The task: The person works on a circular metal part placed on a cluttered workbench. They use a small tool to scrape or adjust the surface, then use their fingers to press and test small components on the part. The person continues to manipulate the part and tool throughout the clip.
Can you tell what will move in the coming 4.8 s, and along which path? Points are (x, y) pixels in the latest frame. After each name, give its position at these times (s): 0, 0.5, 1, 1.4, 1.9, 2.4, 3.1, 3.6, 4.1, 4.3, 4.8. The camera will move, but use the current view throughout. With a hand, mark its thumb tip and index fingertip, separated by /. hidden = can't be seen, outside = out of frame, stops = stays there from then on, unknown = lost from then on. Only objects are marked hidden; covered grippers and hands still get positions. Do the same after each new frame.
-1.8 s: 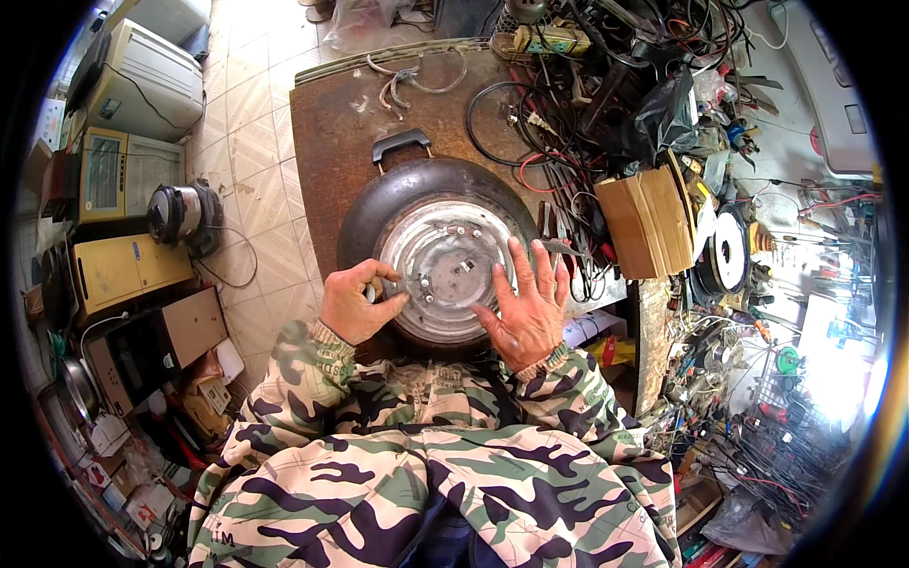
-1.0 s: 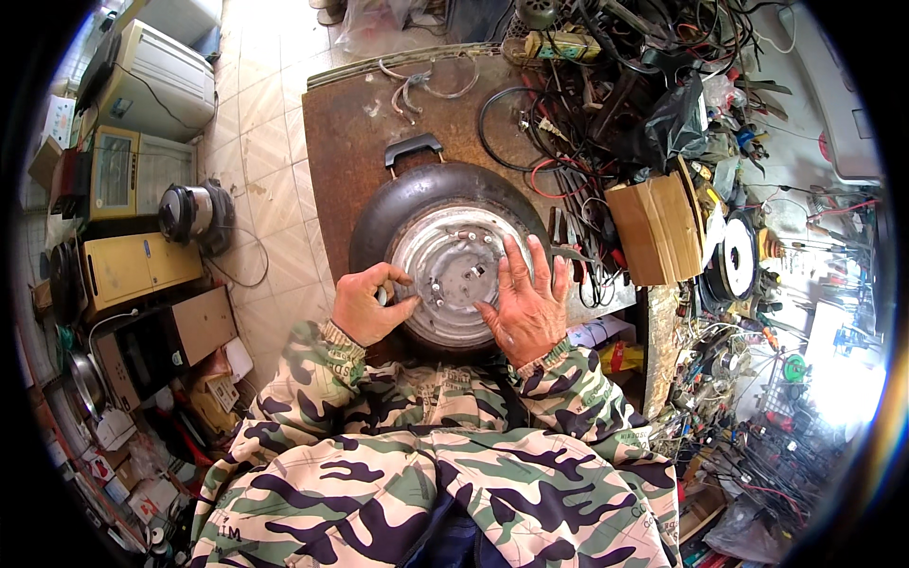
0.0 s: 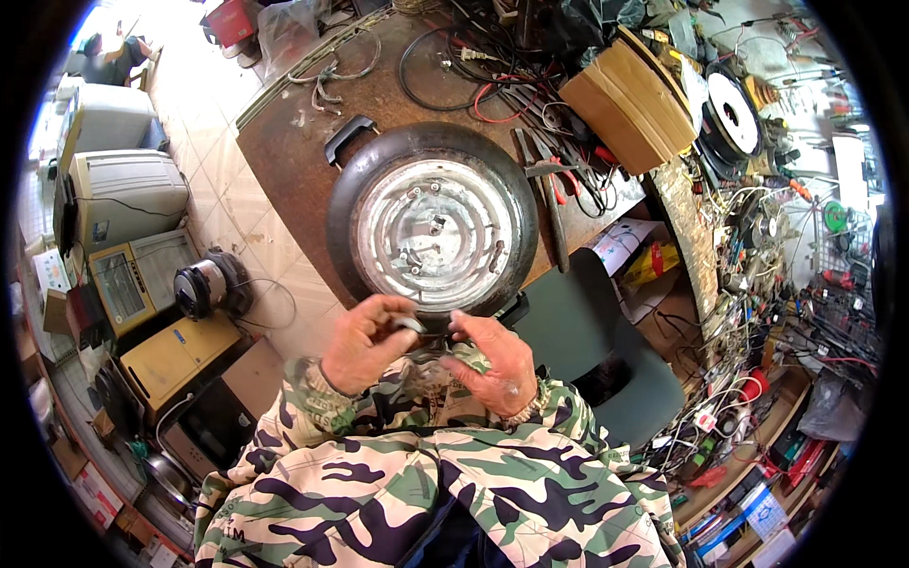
short grey sleeved wire: (409, 324) (438, 363) (426, 349) (421, 343) (436, 341) (442, 334) (455, 334) (451, 337) (450, 336) (449, 336) (441, 344)
left hand: (408, 334)/(411, 310) (420, 359)/(424, 344) (409, 349)/(416, 336) (411, 344)/(417, 334) (417, 297)/(426, 273) (413, 284)/(428, 272) (414, 285)/(423, 263) (407, 290)/(419, 262) (401, 287)/(415, 264) (404, 288)/(421, 262) (393, 288)/(403, 265)
right hand: (446, 360)/(455, 313) (428, 367)/(428, 345) (421, 359)/(429, 343) (424, 352)/(430, 337) (436, 350)/(444, 335) (442, 342)/(449, 330) (457, 342)/(464, 330) (453, 345)/(460, 333) (452, 345)/(458, 333) (451, 345)/(457, 333) (437, 344)/(446, 330)

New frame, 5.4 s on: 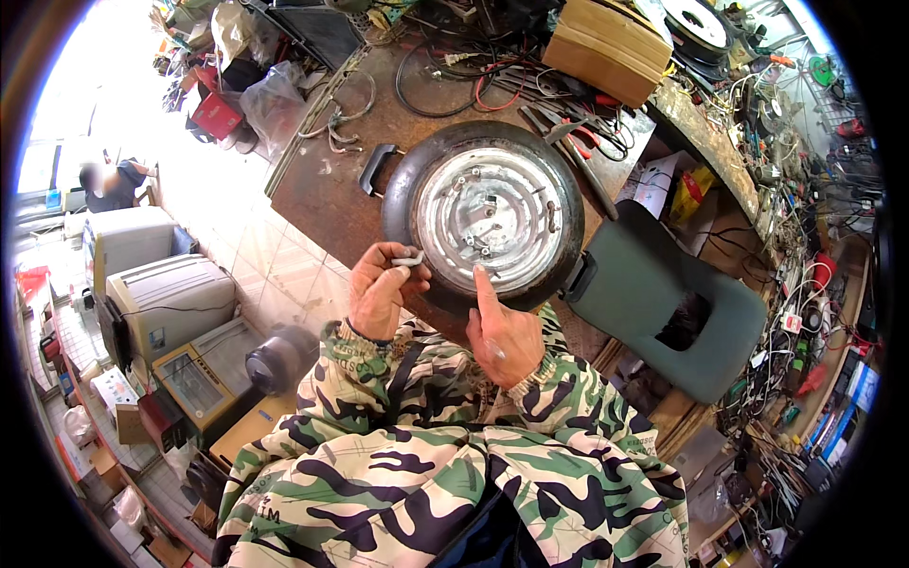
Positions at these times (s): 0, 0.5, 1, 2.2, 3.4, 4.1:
short grey sleeved wire: (408, 261) (439, 273) (458, 275) (466, 278) (478, 281) (481, 286)
left hand: (403, 264)/(408, 256) (463, 275)/(441, 262) (471, 279)/(448, 263) (468, 288)/(466, 252) (469, 289)/(469, 256) (471, 293)/(470, 268)

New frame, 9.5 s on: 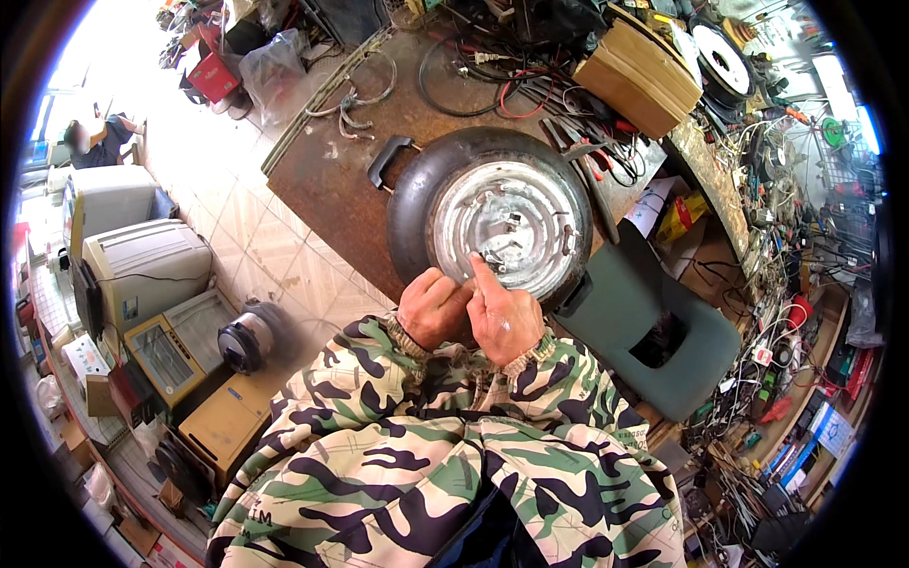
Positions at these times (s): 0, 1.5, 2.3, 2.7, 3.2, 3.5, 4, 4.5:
short grey sleeved wire: hidden (481, 283) (489, 283) (489, 284) (480, 286) (468, 284) (455, 267) (461, 267)
left hand: (467, 301)/(474, 283) (463, 291)/(472, 276) (464, 293)/(479, 271) (464, 292)/(479, 271) (463, 290)/(464, 272) (464, 292)/(460, 275) (466, 270)/(455, 251) (473, 273)/(460, 254)
right hand: (477, 295)/(477, 253) (494, 311)/(491, 268) (529, 304)/(526, 269) (519, 308)/(506, 275) (531, 297)/(528, 274) (514, 313)/(528, 265) (488, 264)/(499, 218) (496, 262)/(498, 218)

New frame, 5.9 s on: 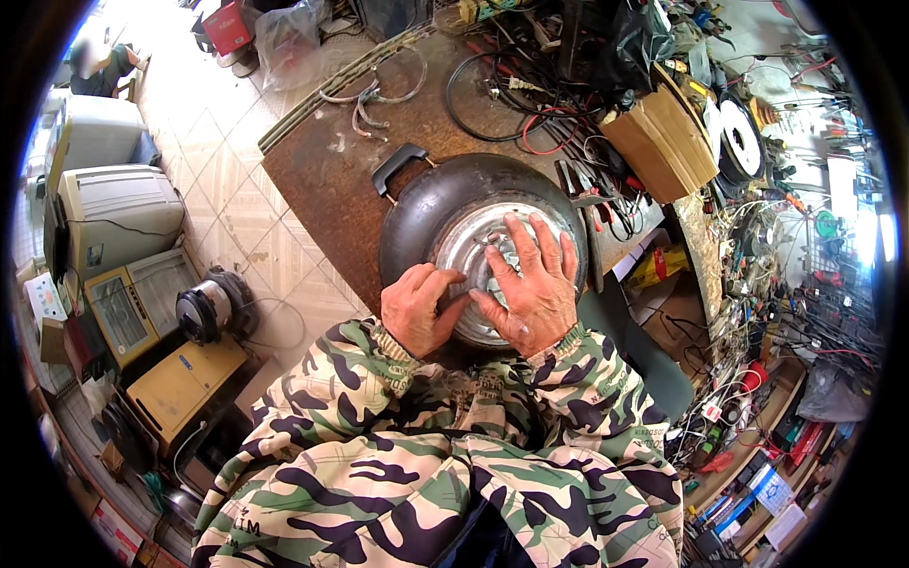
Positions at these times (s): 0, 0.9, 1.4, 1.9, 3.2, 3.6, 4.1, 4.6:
short grey sleeved wire: (459, 288) (461, 288) (461, 288) (462, 290) (442, 268) (460, 337) (507, 361) (510, 352)
left hand: (461, 297)/(457, 276) (466, 297)/(459, 276) (467, 297)/(460, 277) (468, 297)/(460, 278) (451, 266)/(452, 237) (461, 345)/(466, 310) (492, 363)/(495, 348) (488, 355)/(491, 341)
right hand: (476, 295)/(494, 252) (493, 279)/(499, 247) (489, 282)/(490, 254) (493, 282)/(497, 256) (559, 326)/(568, 305) (488, 378)/(505, 342) (510, 371)/(518, 351) (514, 360)/(516, 340)

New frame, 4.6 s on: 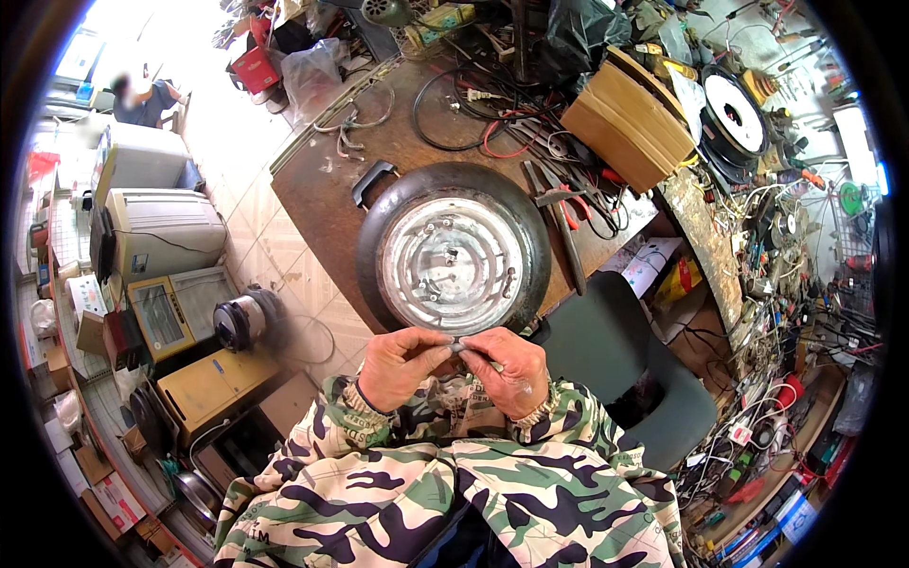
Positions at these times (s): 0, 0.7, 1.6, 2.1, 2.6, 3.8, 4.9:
short grey sleeved wire: (463, 349) (452, 314) (443, 241) (441, 248) (438, 247) (445, 242) (449, 242)
left hand: (443, 352)/(449, 339) (436, 321)/(431, 302) (430, 237)/(435, 229) (405, 239)/(410, 221) (418, 266)/(431, 232) (433, 247)/(432, 231) (433, 246)/(435, 230)
right hand: (464, 357)/(465, 336) (453, 320)/(450, 299) (445, 262)/(445, 246) (443, 264)/(444, 247) (441, 269)/(442, 252) (444, 259)/(447, 243) (454, 249)/(460, 237)

